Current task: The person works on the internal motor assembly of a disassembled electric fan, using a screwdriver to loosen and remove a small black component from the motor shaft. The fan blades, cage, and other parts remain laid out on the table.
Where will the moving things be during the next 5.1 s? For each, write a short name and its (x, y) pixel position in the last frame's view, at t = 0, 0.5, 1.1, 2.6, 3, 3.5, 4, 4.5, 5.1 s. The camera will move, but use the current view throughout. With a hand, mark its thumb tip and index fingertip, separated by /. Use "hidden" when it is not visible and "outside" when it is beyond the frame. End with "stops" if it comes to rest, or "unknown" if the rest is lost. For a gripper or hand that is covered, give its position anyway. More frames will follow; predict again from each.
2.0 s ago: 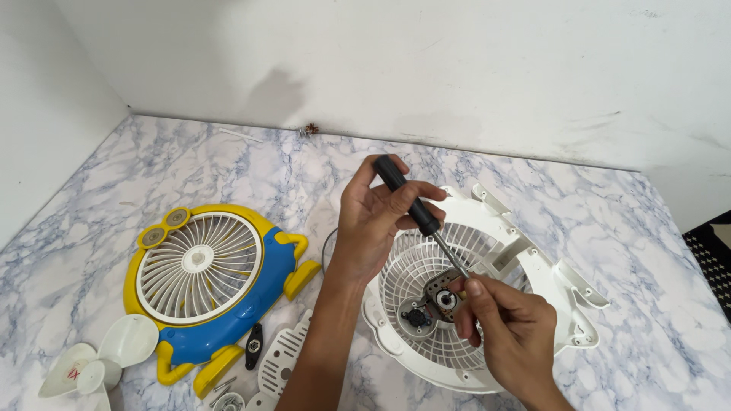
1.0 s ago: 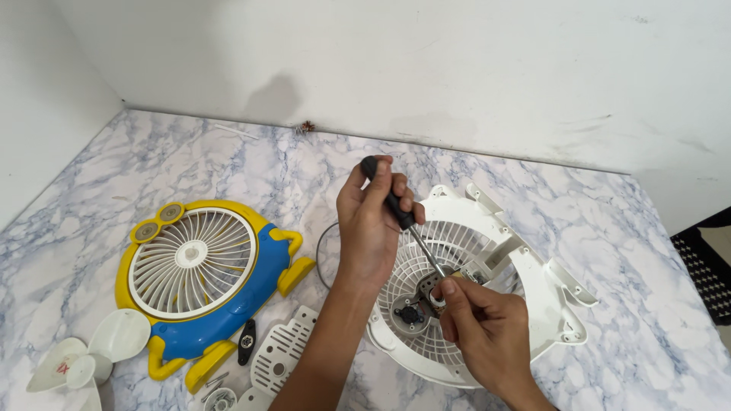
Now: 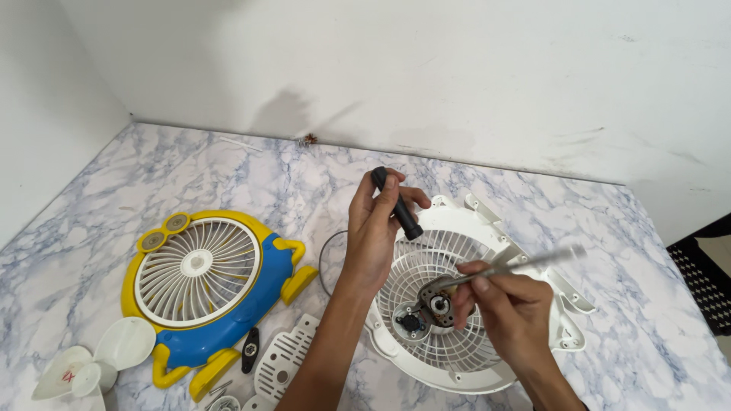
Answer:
black screwdriver handle: (396, 204) (391, 200) (407, 204) (399, 203) (407, 204) (415, 205) (409, 212) (409, 213) (427, 252)
metal screwdriver shaft: (508, 267) (465, 258) (449, 255) (433, 262) (440, 264) (456, 250) (446, 268) (424, 271) (407, 296)
left hand: (389, 176)/(402, 180) (386, 174)/(397, 179) (400, 183)/(408, 185) (405, 188)/(391, 162) (411, 195)/(396, 164) (420, 200)/(397, 169) (412, 209)/(410, 174) (424, 212)/(415, 170) (441, 268)/(447, 230)
right hand: (479, 280)/(462, 275) (477, 267)/(471, 248) (456, 279)/(460, 263) (453, 282)/(434, 283) (454, 283)/(436, 295) (466, 265)/(465, 250) (456, 278)/(444, 296) (425, 292)/(425, 287) (452, 278)/(448, 260)

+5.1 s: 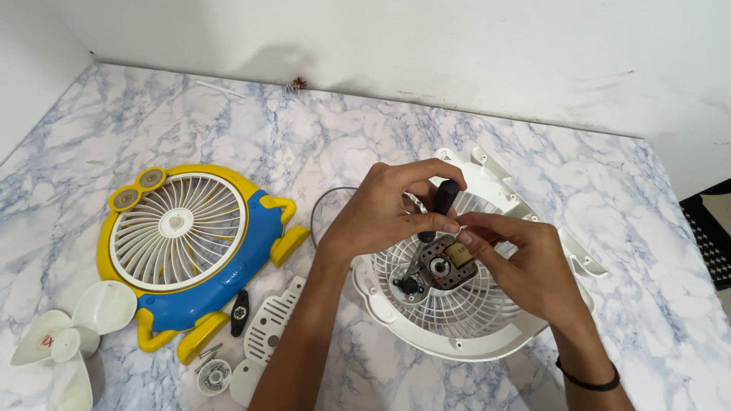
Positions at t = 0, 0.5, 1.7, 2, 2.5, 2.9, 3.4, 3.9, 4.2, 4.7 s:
left hand: (454, 227)/(464, 184) (450, 232)/(460, 189) (449, 232)/(460, 192) (446, 230)/(458, 190) (445, 230)/(458, 190) (446, 231)/(459, 191) (445, 234)/(455, 191) (446, 237)/(452, 192) (446, 236)/(451, 192) (447, 238)/(460, 194)

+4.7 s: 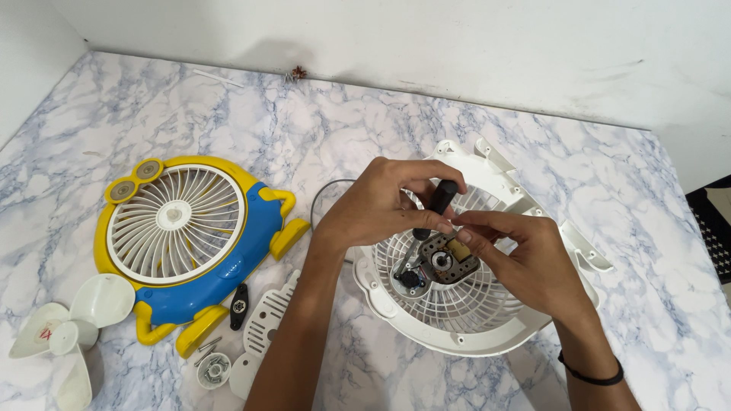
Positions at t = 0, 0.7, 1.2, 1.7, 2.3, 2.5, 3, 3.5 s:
black screwdriver handle: (436, 207) (436, 214) (441, 224) (438, 226) (447, 229) stops
left hand: (451, 231)/(464, 186) (442, 233)/(467, 195) (449, 253)/(439, 209) (432, 257)/(442, 224) (433, 259)/(450, 224) stops
right hand: (463, 236)/(457, 219) (461, 235)/(460, 200) (451, 232)/(457, 196) (439, 238)/(439, 205) (445, 245)/(447, 214) unknown

